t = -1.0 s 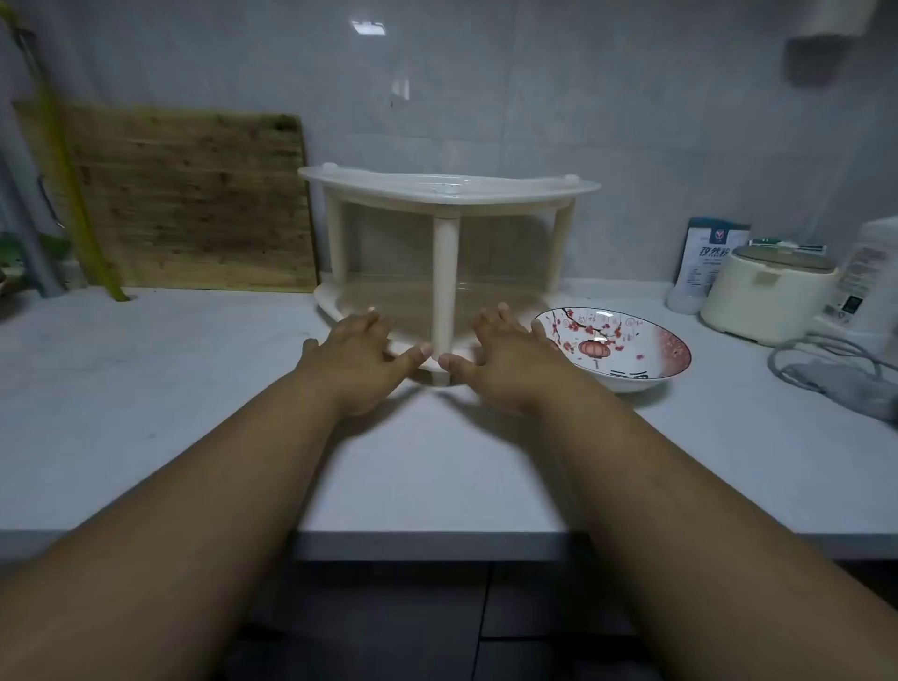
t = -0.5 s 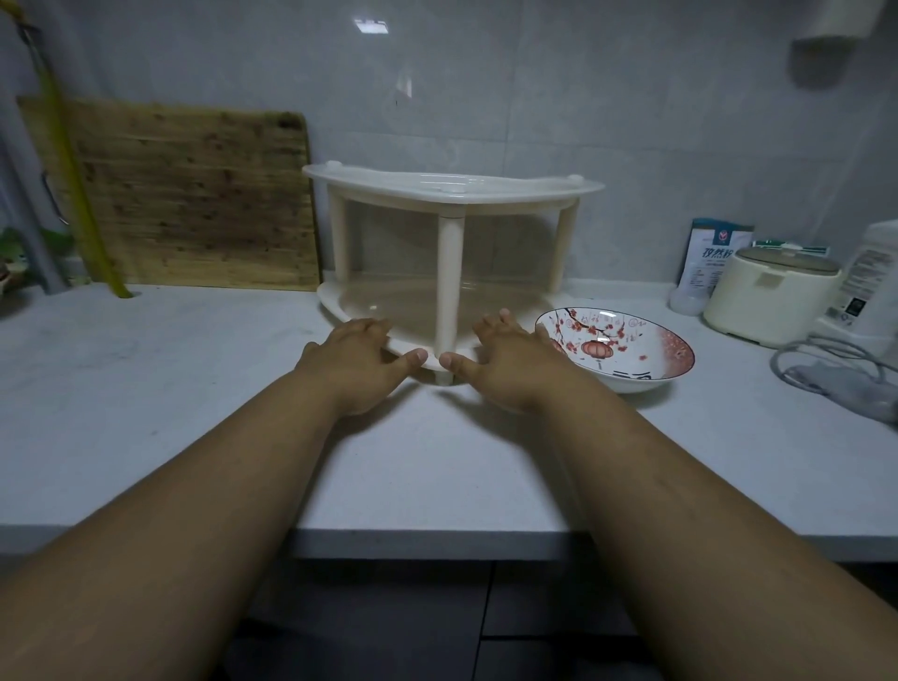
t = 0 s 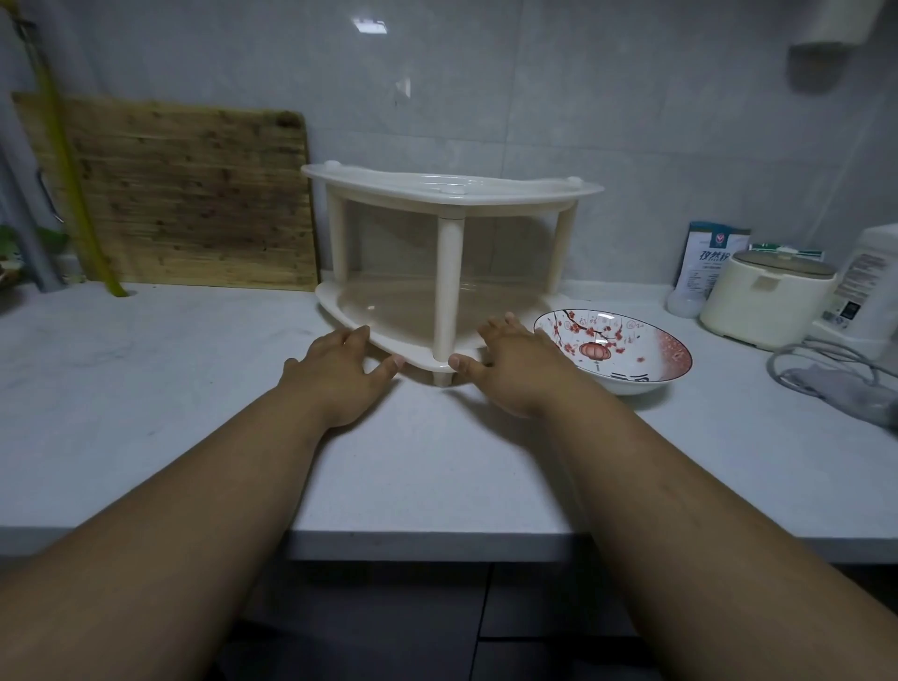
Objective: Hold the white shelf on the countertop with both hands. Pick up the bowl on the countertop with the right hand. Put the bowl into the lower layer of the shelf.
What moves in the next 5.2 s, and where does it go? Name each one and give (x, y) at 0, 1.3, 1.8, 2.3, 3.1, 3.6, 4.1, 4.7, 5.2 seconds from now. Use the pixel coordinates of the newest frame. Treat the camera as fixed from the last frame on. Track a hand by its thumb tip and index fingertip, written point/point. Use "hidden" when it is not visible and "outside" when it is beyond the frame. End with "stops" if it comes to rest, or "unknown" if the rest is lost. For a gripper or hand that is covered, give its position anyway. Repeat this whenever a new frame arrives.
white bowl with red floral pattern: (613, 350) (608, 351) (600, 356) (603, 323) (491, 292) (452, 298) (446, 301) stops
right hand: (454, 355)/(482, 320) (630, 348)/(695, 373) (654, 391)/(633, 367) (651, 365)/(635, 331) (534, 315)/(523, 306) (489, 316)/(478, 305) (469, 310)/(463, 316) (484, 316)/(479, 322) (506, 341)/(505, 334)

